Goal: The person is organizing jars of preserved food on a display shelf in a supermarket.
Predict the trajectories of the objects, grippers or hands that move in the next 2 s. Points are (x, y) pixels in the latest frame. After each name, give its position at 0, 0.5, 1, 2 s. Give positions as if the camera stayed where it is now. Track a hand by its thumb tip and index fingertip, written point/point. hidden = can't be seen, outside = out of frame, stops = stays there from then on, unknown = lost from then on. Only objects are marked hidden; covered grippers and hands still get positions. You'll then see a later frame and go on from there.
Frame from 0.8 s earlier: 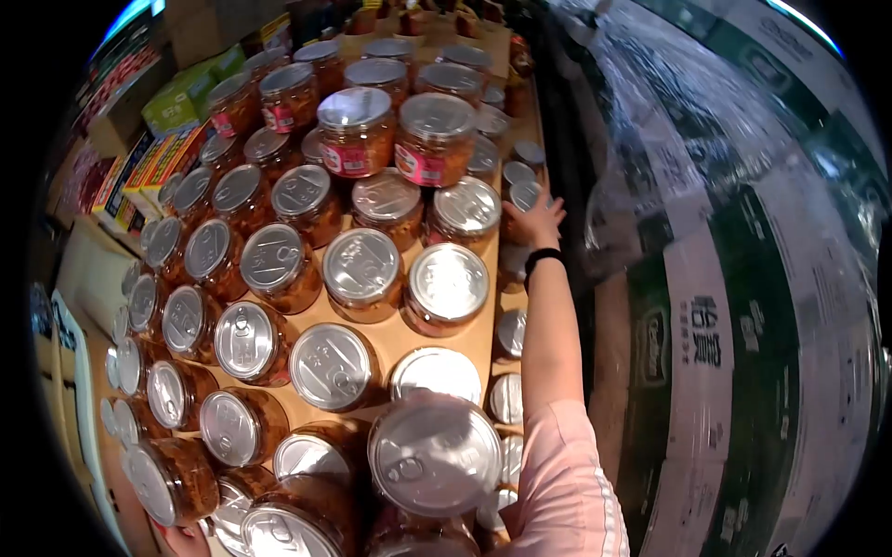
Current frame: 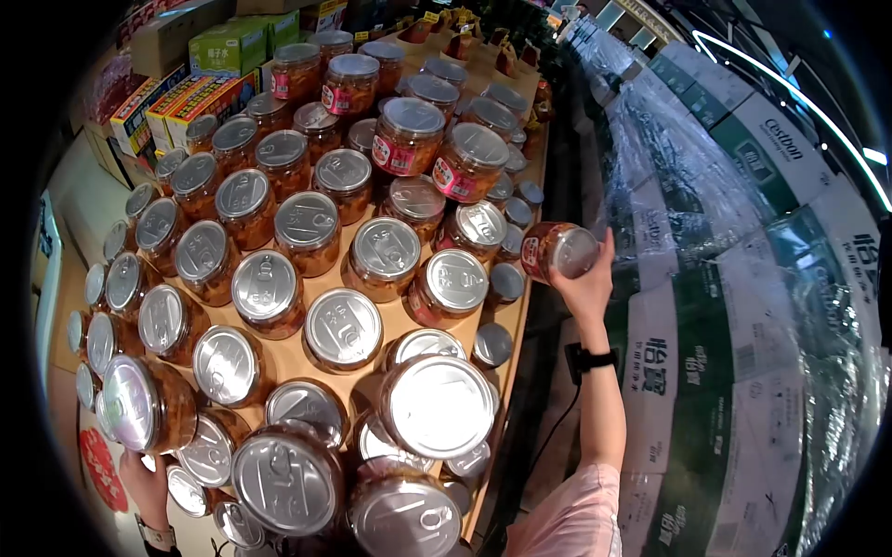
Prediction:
pink-labeled jar with silver lid: (559, 252) (754, 465) hidden hidden
left hand: (151, 456)/(136, 442) (155, 446)/(129, 408) unknown
right hand: (554, 267)/(613, 230) (787, 541)/(832, 410) unknown

